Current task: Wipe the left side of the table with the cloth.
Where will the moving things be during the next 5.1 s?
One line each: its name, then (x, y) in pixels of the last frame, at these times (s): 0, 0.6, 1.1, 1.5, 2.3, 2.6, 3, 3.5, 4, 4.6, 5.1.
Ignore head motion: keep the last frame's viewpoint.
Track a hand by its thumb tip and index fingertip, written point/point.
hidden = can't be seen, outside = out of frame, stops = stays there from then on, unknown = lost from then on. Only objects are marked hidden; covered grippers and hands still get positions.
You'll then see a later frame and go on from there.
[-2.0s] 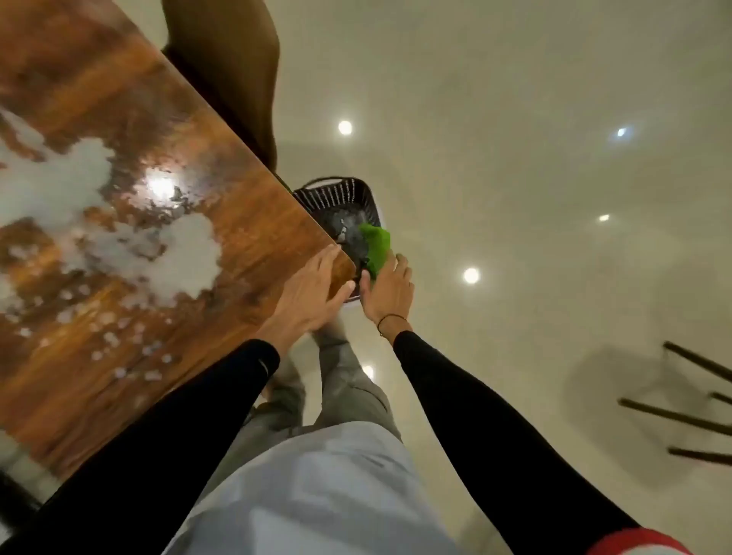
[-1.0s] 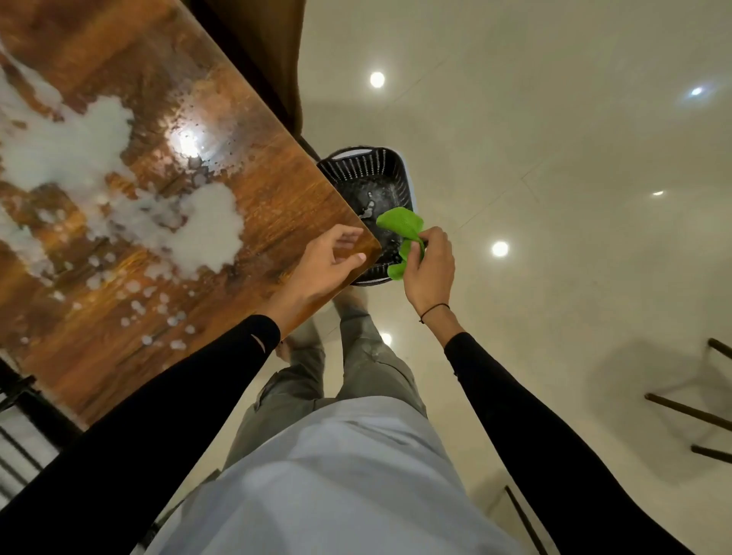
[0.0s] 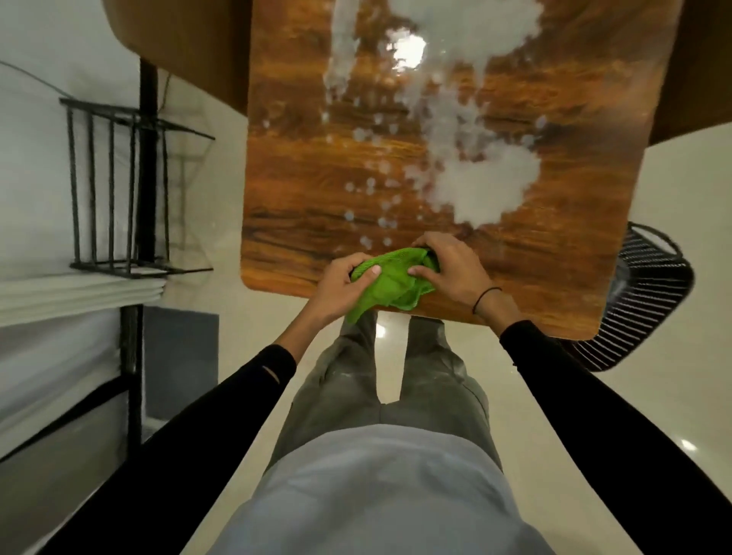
green cleaning cloth: (393, 280) (344, 258) (300, 212) (339, 203) (272, 198) (277, 249) (279, 183) (341, 185) (388, 237) (398, 247) (484, 196)
left hand: (377, 268)/(381, 272) (231, 251)/(246, 254) (209, 253)/(245, 250) (211, 255)/(244, 251) (190, 268)/(240, 267) (171, 276)/(221, 271) (202, 255)/(247, 246) (255, 233)/(236, 224) (304, 224)/(295, 199) (318, 225)/(297, 196) (369, 215)/(357, 182)
right hand: (406, 268)/(415, 248) (306, 275)/(320, 236) (270, 243)/(262, 205) (307, 238)/(305, 192) (231, 230)/(225, 191) (262, 298)/(237, 271) (241, 218)/(234, 173) (305, 218)/(300, 170) (356, 269)/(349, 226) (358, 262)/(366, 221) (445, 194)/(466, 158)

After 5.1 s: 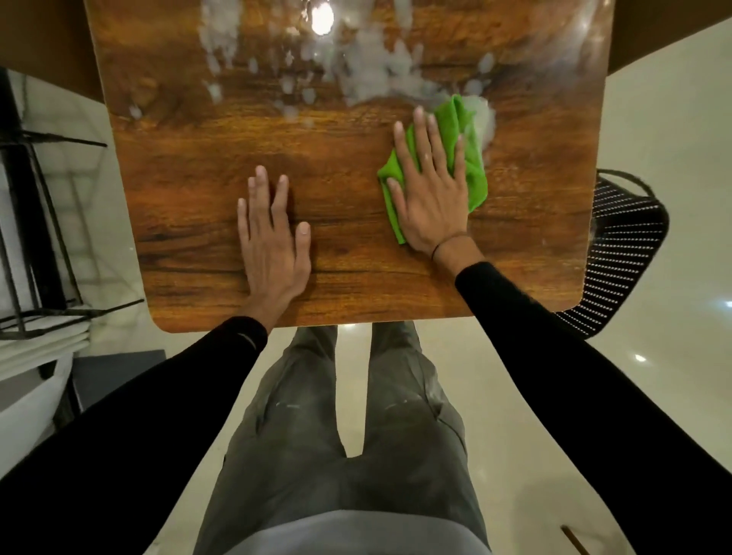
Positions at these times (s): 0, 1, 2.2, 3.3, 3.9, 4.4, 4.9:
green cleaning cloth: (437, 166) (421, 182) (444, 232) (454, 239) (519, 258) (536, 268) (536, 186)
left hand: (300, 214)/(275, 173) (316, 211)/(287, 168) (318, 212)/(287, 169) (313, 212)/(286, 170) (317, 214)/(289, 170) (443, 199)/(423, 155) (451, 202)/(430, 154)
right hand: (390, 171)/(406, 121) (373, 208)/(373, 152) (405, 242)/(426, 194) (413, 240)/(438, 195) (478, 268)/(489, 221) (496, 291)/(497, 244) (495, 214)/(495, 162)

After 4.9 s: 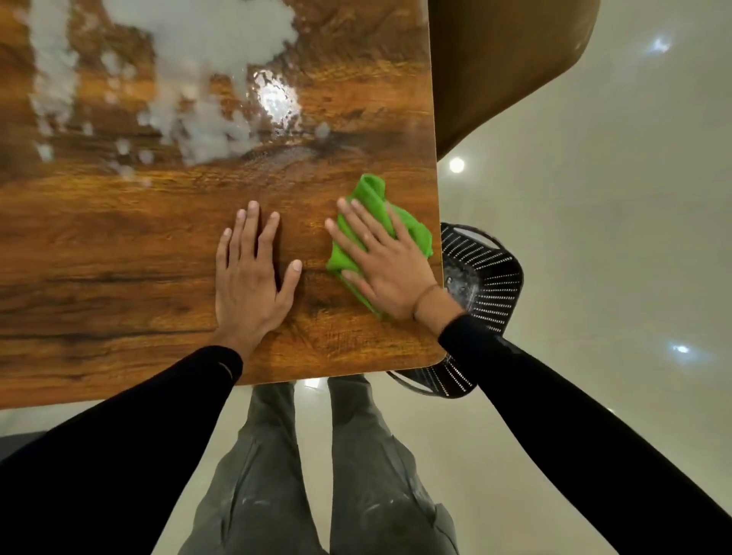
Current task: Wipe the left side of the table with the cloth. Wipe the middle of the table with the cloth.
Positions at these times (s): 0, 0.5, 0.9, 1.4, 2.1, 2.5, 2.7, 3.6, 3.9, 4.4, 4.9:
green cleaning cloth: (376, 240) (381, 139) (411, 103) (490, 136) (419, 189) (396, 136) (385, 138) (362, 105) (262, 113) (284, 132) (273, 92)
left hand: (292, 256)/(266, 211) (293, 256)/(266, 212) (264, 252)/(245, 222) (434, 281)/(429, 259) (420, 185)/(393, 198) (397, 126)/(384, 133) (380, 145)/(359, 172) (294, 206)/(259, 223) (294, 206)/(258, 220) (293, 202)/(256, 220) (294, 197)/(257, 224)
right hand: (340, 268)/(334, 218) (354, 154)/(339, 111) (457, 54)/(401, 77) (515, 93)/(464, 100) (403, 177)/(407, 167) (395, 109)/(378, 115) (385, 109)/(338, 92) (382, 150)/(334, 153) (287, 159)/(238, 168) (313, 174)/(265, 190) (307, 145)/(249, 152)

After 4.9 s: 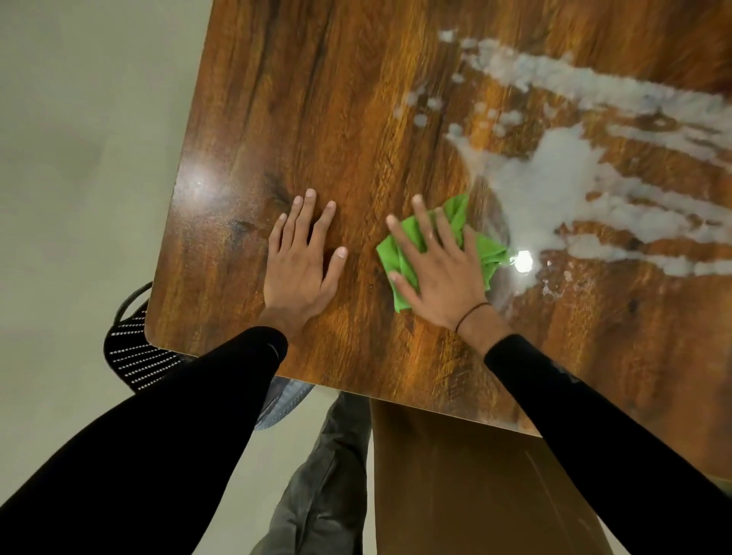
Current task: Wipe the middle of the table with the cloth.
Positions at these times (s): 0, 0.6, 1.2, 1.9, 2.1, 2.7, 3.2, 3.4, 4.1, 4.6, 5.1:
green cleaning cloth: (440, 252) (453, 207) (453, 113) (454, 131) (410, 193) (408, 271) (510, 309) (465, 303) (548, 296) (522, 229) (503, 243)
left hand: (339, 241)/(325, 198) (338, 240)/(325, 199) (338, 240)/(325, 199) (336, 238)/(309, 194) (334, 236)/(309, 194) (332, 240)/(315, 199) (340, 245)/(326, 206) (368, 257)/(360, 218) (431, 250)/(421, 208) (438, 251)/(418, 209) (440, 252)/(423, 210)
right hand: (386, 268)/(394, 212) (401, 210)/(422, 157) (402, 117)/(416, 60) (413, 118)/(434, 67) (369, 193)/(381, 140) (366, 282)/(368, 230) (465, 314)/(469, 265) (420, 313)/(422, 263) (522, 274)/(562, 241) (489, 215)/(511, 172) (463, 246)/(470, 196)

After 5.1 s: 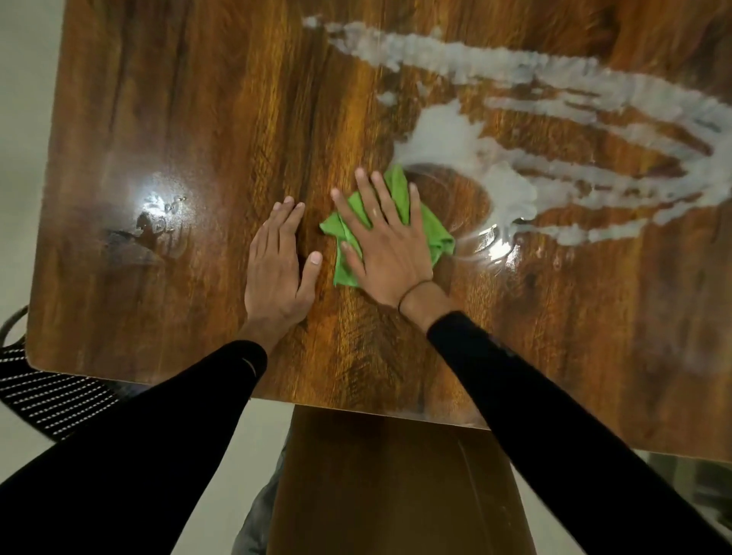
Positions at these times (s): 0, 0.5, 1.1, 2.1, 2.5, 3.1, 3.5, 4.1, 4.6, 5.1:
green cleaning cloth: (384, 229) (438, 217) (440, 166) (347, 86) outside (350, 95) (431, 30) (349, 104) (418, 87) (456, 155)
left hand: (313, 244)/(297, 203) (316, 246)/(297, 204) (318, 246)/(296, 205) (305, 206)/(285, 182) (279, 144)/(240, 84) stops
right hand: (343, 236)/(344, 184) (398, 220)/(407, 167) (408, 153)/(434, 106) (302, 85)/(317, 23) (238, 25)/outside (312, 97)/(309, 44) (392, 5)/outside (307, 114)/(298, 63) (384, 67)/(404, 16) (435, 129)/(466, 87)

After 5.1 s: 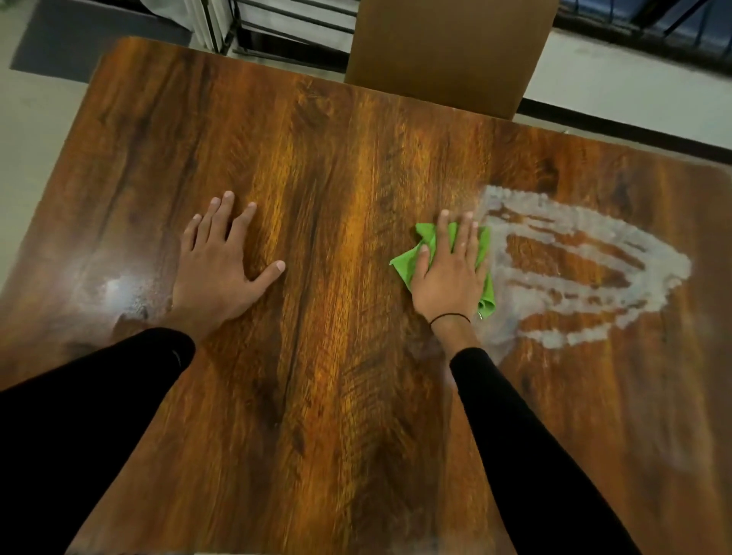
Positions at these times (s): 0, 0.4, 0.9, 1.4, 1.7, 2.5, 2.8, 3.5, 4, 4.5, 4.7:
green cleaning cloth: (447, 267) (404, 248) (430, 309) (434, 307) (391, 284) (393, 356) (444, 314) (407, 389) (459, 432) (551, 488) (523, 444)
left hand: (283, 257)/(247, 200) (322, 292)/(301, 243) (367, 327)/(349, 281) (368, 329)/(349, 281) (364, 326)/(347, 281) (355, 320)/(342, 274) (356, 319)/(343, 275) (355, 320)/(347, 284) (350, 353)/(346, 313) (377, 447)/(366, 397) (448, 458)/(434, 409)
right hand: (428, 245)/(452, 212) (376, 235)/(386, 195) (449, 289)/(446, 254) (443, 287)/(448, 247) (359, 287)/(377, 235) (365, 365)/(366, 314) (418, 314)/(426, 269) (381, 391)/(389, 340) (434, 425)/(454, 378) (526, 479)/(535, 428) (494, 440)/(514, 392)

